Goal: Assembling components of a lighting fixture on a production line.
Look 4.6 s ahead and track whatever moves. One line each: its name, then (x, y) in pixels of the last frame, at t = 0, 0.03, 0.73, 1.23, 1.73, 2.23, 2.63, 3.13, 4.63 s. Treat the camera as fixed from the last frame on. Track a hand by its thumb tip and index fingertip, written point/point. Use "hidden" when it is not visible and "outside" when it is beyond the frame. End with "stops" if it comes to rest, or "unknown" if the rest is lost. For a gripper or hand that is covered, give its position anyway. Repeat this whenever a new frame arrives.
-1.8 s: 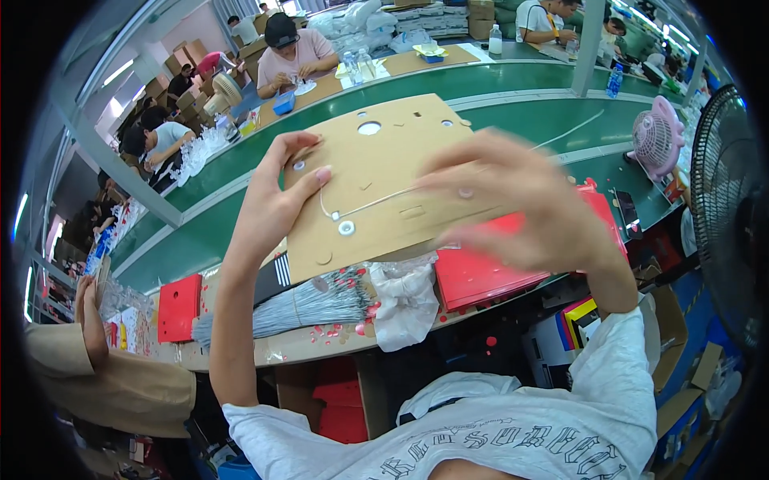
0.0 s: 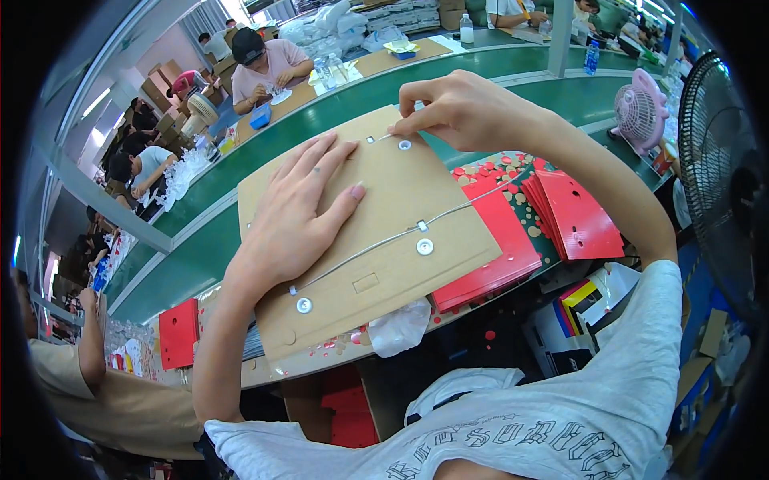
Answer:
red and brown cardboard backing board: (367, 228) (367, 228) (362, 233) (364, 234) (362, 234) (361, 228) (376, 222) (382, 222) (366, 214)
silver wire tie: (469, 204) (469, 205) (466, 210) (471, 212) (465, 212) (464, 202) (475, 195) (478, 133) (450, 190)
left hand: (355, 190)/(348, 142) (354, 191)/(349, 143) (350, 197)/(352, 152) (349, 196)/(357, 150) (349, 198)/(351, 153) (346, 193)/(330, 123) (366, 157)/(351, 123) (332, 137)/(328, 132) (260, 163)/(263, 149)
right hand: (426, 125)/(394, 133) (426, 124)/(392, 132) (415, 121)/(382, 137) (414, 128)/(381, 142) (411, 134)/(383, 141) (410, 127)/(400, 128) (408, 138)/(402, 132) (395, 185)/(410, 170) (290, 147)/(281, 143)

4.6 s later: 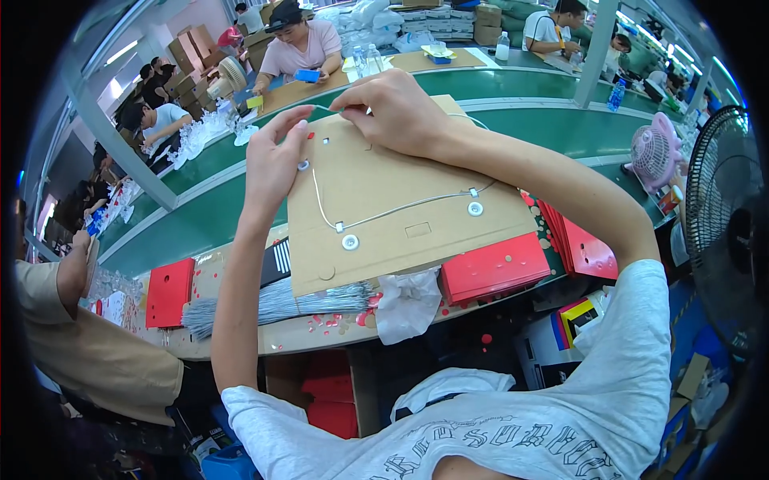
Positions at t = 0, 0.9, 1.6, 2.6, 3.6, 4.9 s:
red and brown cardboard backing board: (402, 192) (410, 193) (409, 190) (407, 186) (415, 184) (408, 166)
silver wire tie: (488, 184) (510, 178) (509, 175) (506, 171) (504, 172) (488, 145)
left hand: (310, 121)/(312, 109) (317, 136)/(312, 112) (321, 137)/(316, 115) (316, 137)/(316, 115) (327, 136)/(322, 108) (315, 110)/(310, 114)
right hand: (347, 111)/(338, 106) (367, 125)/(344, 131) (372, 125)/(343, 136) (370, 135)/(345, 140) (364, 130)/(355, 129) (478, 149)/(476, 123)

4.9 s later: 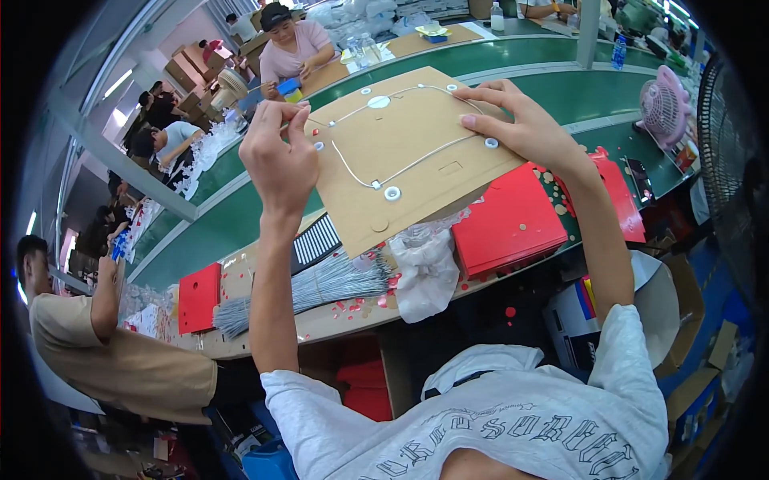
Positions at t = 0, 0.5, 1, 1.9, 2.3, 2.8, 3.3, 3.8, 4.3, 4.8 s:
red and brown cardboard backing board: (402, 146) (394, 144) (385, 142) (381, 149) (382, 158) (351, 163) (363, 170) (376, 161) (385, 155) (376, 163)
crystal lamp with round white base: (435, 222) (423, 206) (410, 209) (418, 207) (409, 225) (385, 224) (402, 231) (404, 227) (412, 222) (403, 234)
silver wire tie: (476, 114) (458, 118) (444, 123) (438, 110) (443, 136) (393, 137) (408, 139) (428, 133) (438, 131) (427, 138)
left hand: (302, 108)/(298, 112) (293, 101)/(305, 118) (289, 94)/(307, 109) (282, 92)/(302, 105) (286, 87)/(297, 98) (315, 117)/(310, 108) (310, 121)/(309, 115) (325, 113)/(324, 105) (339, 105)/(334, 99) (328, 107)/(325, 107)
right hand: (467, 119)/(464, 94) (475, 112)/(460, 102) (471, 126)/(440, 108) (470, 135)/(462, 120) (350, 127)/(336, 99) (357, 107)/(385, 94) (338, 99)/(330, 94) (351, 98)/(343, 93) (358, 95)/(353, 89) (348, 101)/(338, 99)

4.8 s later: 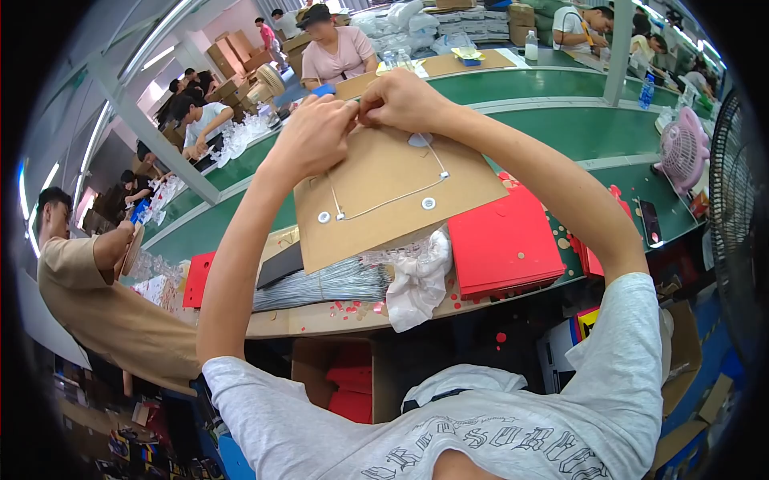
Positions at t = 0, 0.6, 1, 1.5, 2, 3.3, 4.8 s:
red and brown cardboard backing board: (387, 178) (392, 179) (400, 186) (403, 181) (404, 184) (402, 184) (406, 190)
crystal lamp with round white base: (402, 246) (402, 251) (416, 260) (419, 259) (422, 258) hidden hidden
silver wire tie: (436, 160) (443, 159) (453, 167) (455, 158) (461, 160) (455, 165) (458, 170)
left hand: (349, 121)/(347, 120) (354, 129)/(346, 132) (354, 137)/(348, 136) (361, 135)/(350, 138) (371, 125)/(358, 128) (352, 130)/(366, 111) (349, 133)/(366, 119)
right hand: (368, 117)/(360, 114) (364, 119)/(365, 117) (361, 116)/(368, 113) (360, 116)/(359, 115) (363, 118)/(371, 119) (377, 123)/(376, 117) (383, 124)/(378, 117)

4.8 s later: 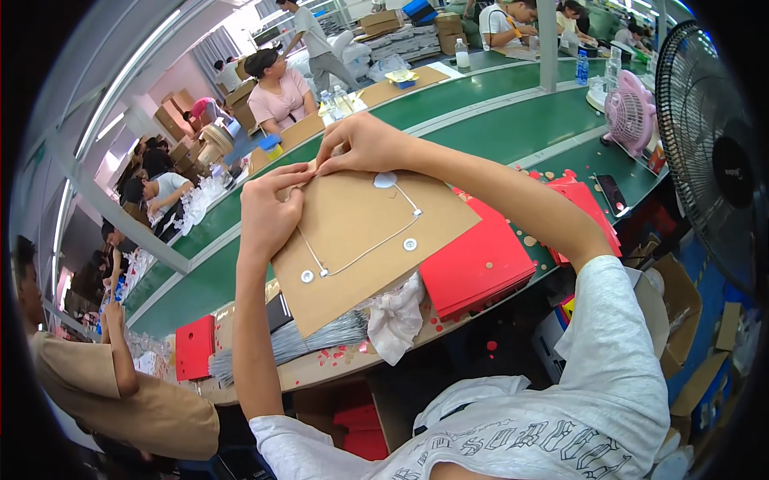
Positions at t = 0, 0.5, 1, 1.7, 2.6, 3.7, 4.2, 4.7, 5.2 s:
red and brown cardboard backing board: (361, 230) (366, 225) (378, 216) (379, 203) (314, 181) (379, 199) stops
crystal lamp with round white base: hidden hidden hidden (387, 273) (329, 151) (355, 185) stops
silver wire tie: (407, 199) (412, 201) (427, 197) (424, 180) hidden hidden hidden hidden hidden
left hand: (295, 187)/(309, 169) (308, 188)/(314, 168) (322, 187)/(324, 167) (320, 178)/(320, 162) (319, 354)/(309, 353) (347, 346)/(333, 343) (349, 349)/(331, 339) (335, 348)/(314, 335) (335, 345)/(314, 339)
right hand: (326, 170)/(321, 164) (327, 168)/(323, 161) (343, 124)/(340, 126) (379, 228)/(377, 199) (363, 138)/(354, 121) (353, 203)/(352, 199) (404, 307)/(399, 303) (425, 427)/(420, 427) (430, 434)/(425, 437)

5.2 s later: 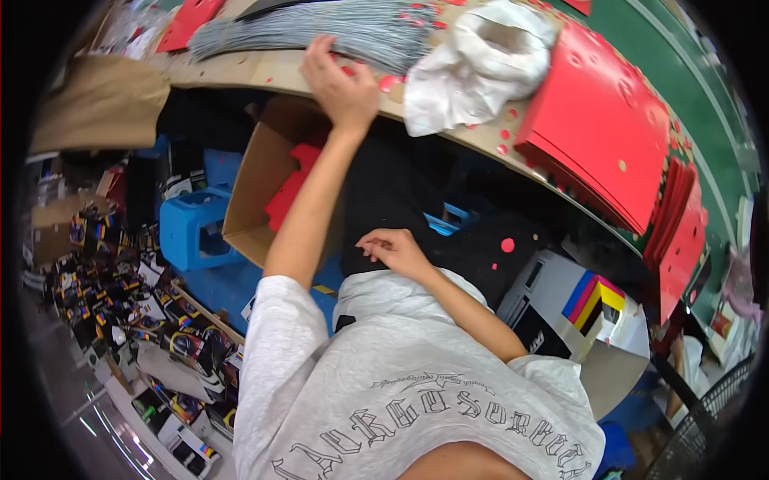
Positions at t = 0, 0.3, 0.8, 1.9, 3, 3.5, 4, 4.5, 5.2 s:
black sheet with white strips: (276, 5) (276, 5) (276, 5) outside outside (395, 49) (409, 138) (485, 311) (575, 320)
stack of red punched cardboard sheets: (679, 240) (679, 240) (679, 240) (679, 240) (679, 240) (679, 240) (679, 240) (665, 227) (669, 253)
left hand: (354, 62)/(334, 37) (383, 149)/(358, 122) (285, 152)/(284, 150) outside unknown
right hand: (366, 246)/(358, 245) (378, 236)/(366, 232) (372, 226)/(363, 224) (385, 210)/(376, 207) (360, 219)/(347, 172) (414, 151)/(410, 104) (372, 266)/(379, 208) (670, 305)/(671, 311) (674, 302)/(676, 290)

